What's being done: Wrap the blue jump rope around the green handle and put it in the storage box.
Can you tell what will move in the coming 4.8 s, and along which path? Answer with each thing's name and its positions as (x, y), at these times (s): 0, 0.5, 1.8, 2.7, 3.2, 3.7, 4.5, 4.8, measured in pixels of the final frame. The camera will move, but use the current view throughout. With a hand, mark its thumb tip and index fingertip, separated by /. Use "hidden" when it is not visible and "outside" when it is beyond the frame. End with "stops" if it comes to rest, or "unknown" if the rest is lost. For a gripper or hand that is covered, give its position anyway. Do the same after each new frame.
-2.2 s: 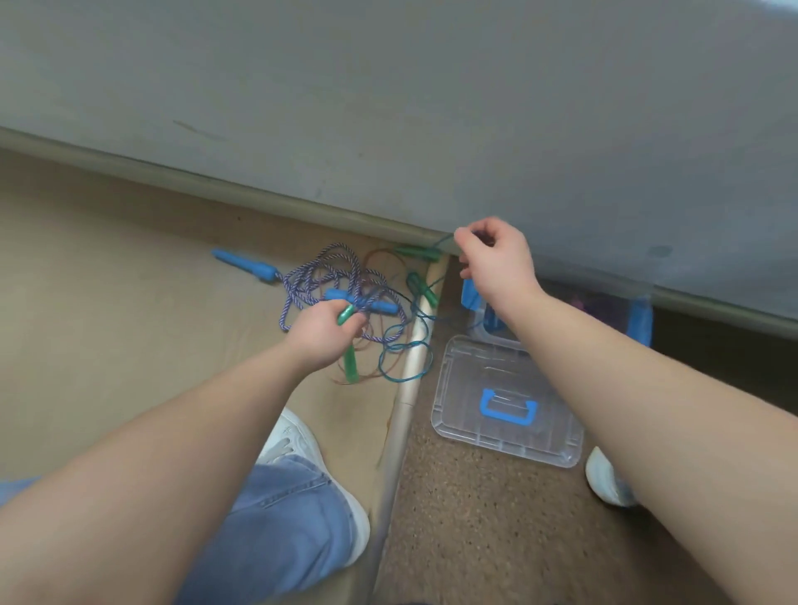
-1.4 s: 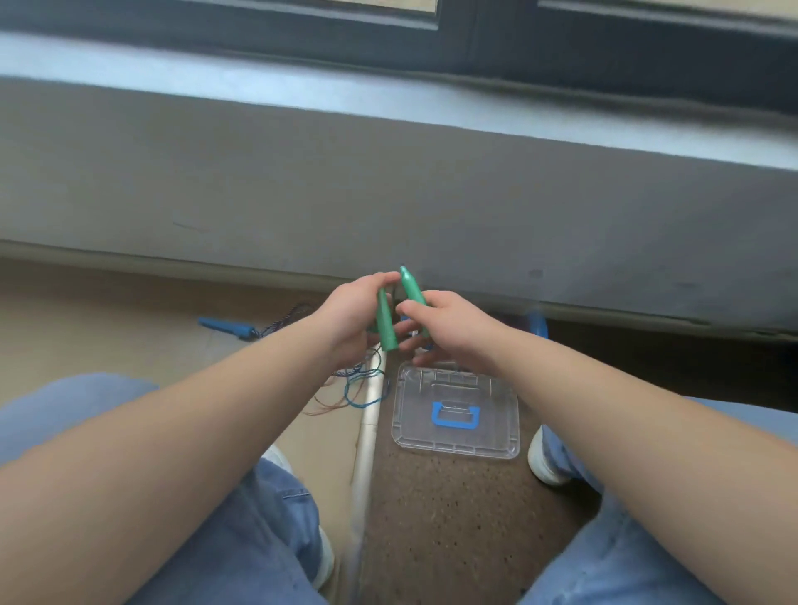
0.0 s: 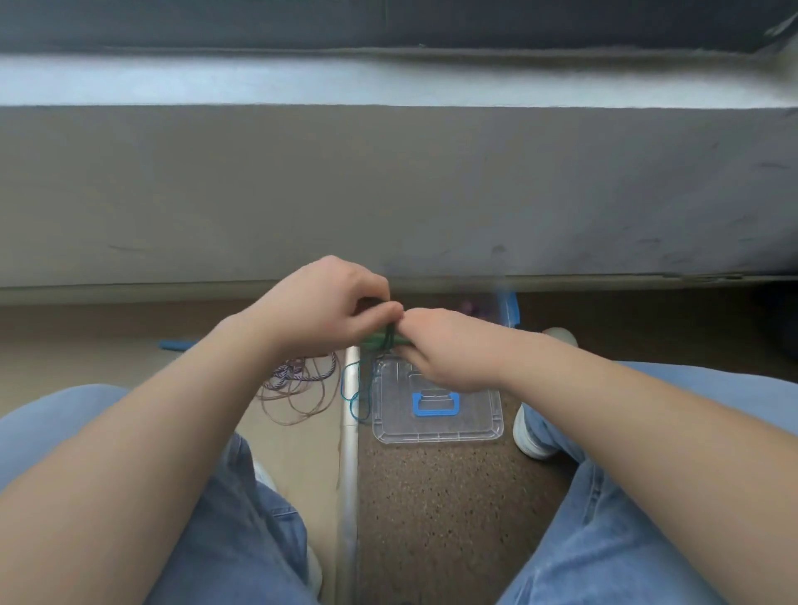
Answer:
blue jump rope with green handles: (388, 338) (386, 288) (414, 273) (393, 296) (407, 282) (414, 278) (422, 270) (417, 328)
left hand: (400, 304)/(370, 317) (389, 254)/(377, 280) (389, 288)/(385, 323) (388, 309)/(379, 318) (373, 290)/(387, 231) (401, 293)/(424, 256) (403, 325)/(405, 328) (408, 312)/(392, 316)
right hand: (396, 341)/(400, 341) (389, 303)/(391, 288) (426, 290)/(420, 243) (403, 313)/(414, 319) (422, 296)/(432, 301) (393, 304)/(399, 308) (420, 291)/(425, 296) (422, 343)/(423, 331)

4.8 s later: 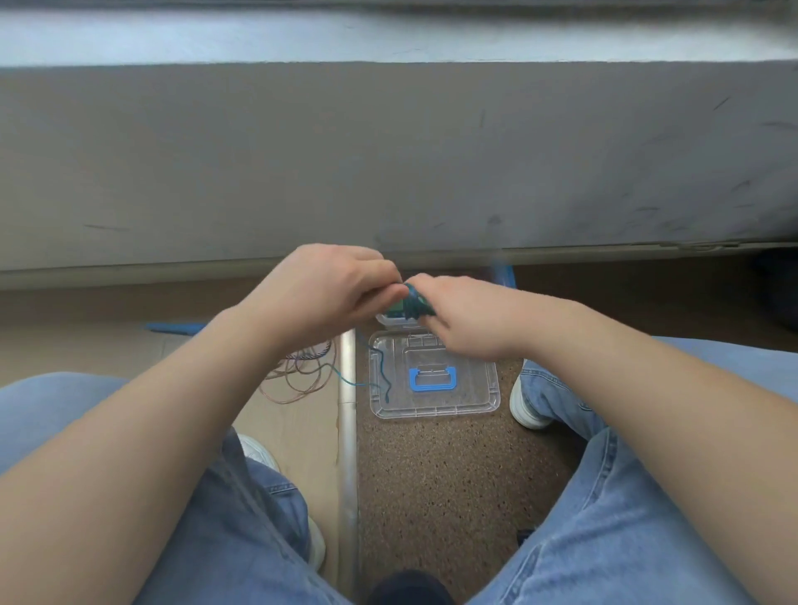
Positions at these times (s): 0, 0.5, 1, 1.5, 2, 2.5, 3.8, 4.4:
blue jump rope with green handles: (413, 301) (394, 290) (418, 307) (412, 242) (409, 304) (389, 349) (405, 273) (442, 283)
left hand: (403, 284)/(386, 289) (388, 281)/(376, 307) (405, 303)/(380, 308) (381, 260)/(373, 303) (419, 329)/(373, 329) (409, 280)/(360, 316) (362, 282)/(333, 315) (432, 324)/(392, 334)
right hand: (418, 316)/(418, 304) (405, 310)/(399, 301) (424, 322)/(404, 289) (410, 273)/(402, 238) (417, 322)/(433, 314) (402, 367)/(402, 349) (417, 313)/(386, 293) (449, 298)/(460, 288)

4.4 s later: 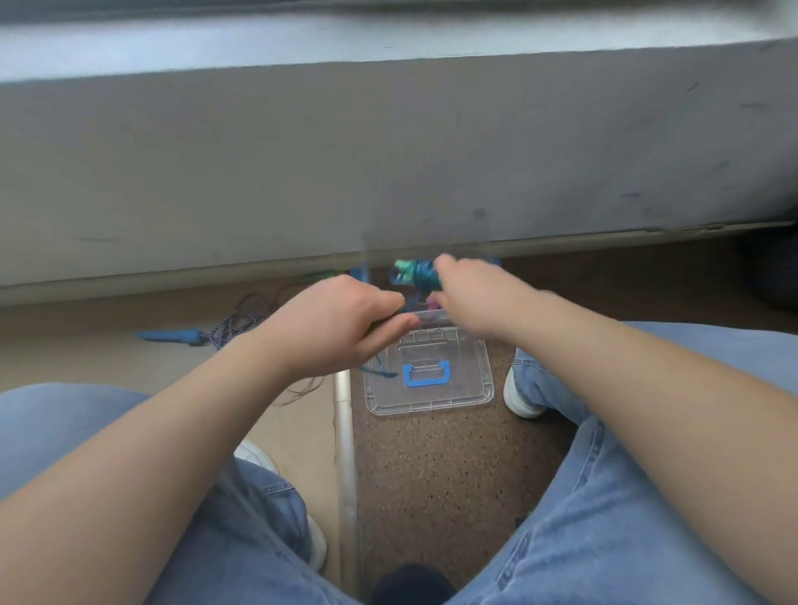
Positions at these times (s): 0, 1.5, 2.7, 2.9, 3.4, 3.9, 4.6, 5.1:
blue jump rope with green handles: (423, 276) (367, 300) (397, 259) (398, 266) (364, 330) (372, 296) stops
left hand: (412, 316)/(374, 328) (381, 299)/(354, 315) (388, 306)/(377, 324) (400, 306)/(376, 326) (379, 283)/(357, 293) (366, 267)/(376, 274) (370, 278)/(370, 241) (370, 280)/(371, 255)
right hand: (432, 290)/(443, 280) (377, 319)/(382, 334) (407, 281)/(422, 283) (412, 283)/(428, 280) (383, 345)/(391, 335) (395, 308)/(387, 301) (390, 280)/(381, 273) (383, 268)/(383, 276)

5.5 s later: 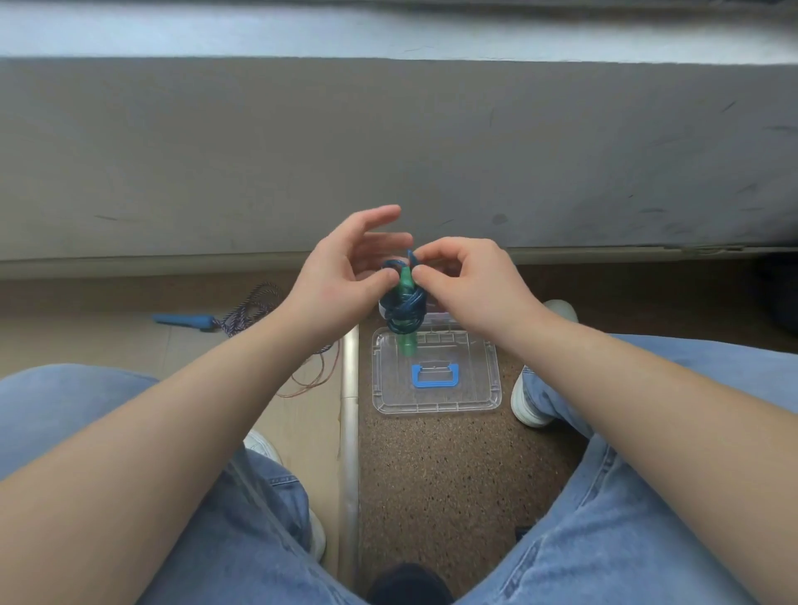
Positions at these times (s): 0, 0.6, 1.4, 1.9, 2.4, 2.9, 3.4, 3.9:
blue jump rope with green handles: (404, 303) (401, 305) (404, 299) (406, 305) (406, 309) (405, 296) (412, 288) (416, 303)
left hand: (388, 275)/(395, 214) (393, 286)/(405, 224) (392, 261)/(391, 272) (399, 268)/(402, 277) (417, 281)/(417, 290) (397, 261)/(407, 258) (397, 269)/(407, 293) (379, 274)/(382, 260)
right hand: (417, 268)/(406, 261) (413, 270)/(398, 267) (418, 267)/(409, 262) (418, 279)/(419, 276) (422, 296)/(421, 290) (424, 278)/(410, 271) (410, 287)/(405, 274) (405, 323)/(406, 296)

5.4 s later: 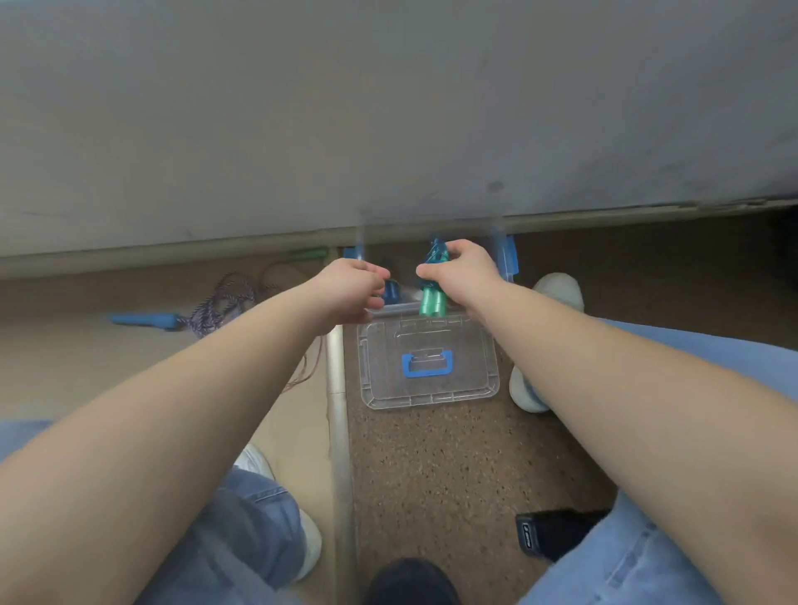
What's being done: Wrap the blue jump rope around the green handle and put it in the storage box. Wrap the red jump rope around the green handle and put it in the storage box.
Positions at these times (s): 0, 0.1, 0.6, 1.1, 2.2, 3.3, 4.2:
blue jump rope with green handles: (434, 277) (436, 276) (390, 253) stops
red jump rope with green handles: (304, 362) (304, 362) (304, 362) (304, 362) (315, 291) (359, 215) (378, 312)
left hand: (376, 282)/(389, 275) (379, 278)/(389, 276) (328, 291)/(343, 281) (274, 313)/(283, 305) (290, 275)/(299, 279) (278, 152)/(325, 190) (377, 261)/(361, 319)
right hand: (415, 267)/(433, 250) (422, 257)/(440, 250) (376, 267)/(368, 277) (314, 293)/(306, 284) (283, 265)/(288, 275) (344, 250)/(330, 257) (372, 348)/(394, 339)

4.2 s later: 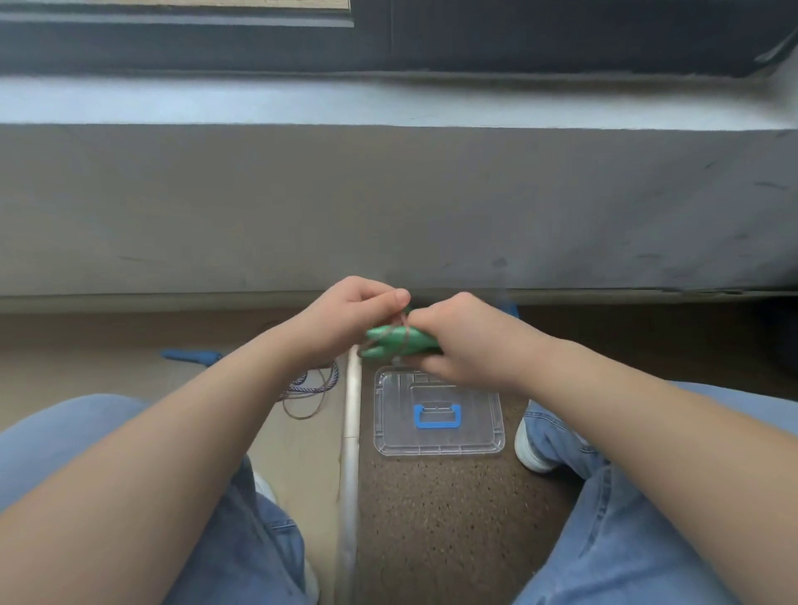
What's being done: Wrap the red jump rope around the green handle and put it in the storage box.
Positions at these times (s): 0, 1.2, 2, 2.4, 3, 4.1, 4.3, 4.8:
red jump rope with green handles: (401, 341) (409, 292) (397, 343) (439, 283) (406, 308) (410, 295) (436, 282) (385, 351)
left hand: (408, 291)/(394, 331) (382, 290)/(375, 314) (396, 279)/(368, 318) (424, 328)/(403, 341) (392, 291)/(389, 323) (382, 285)/(388, 306) (417, 324)/(398, 344) (402, 286)/(350, 313)
right hand: (400, 354)/(416, 347) (407, 304)/(432, 312) (401, 353)/(420, 350) (451, 298)/(457, 288) (407, 324)/(417, 317) (423, 310)/(431, 297) (451, 296)/(464, 289) (397, 359)/(411, 350)

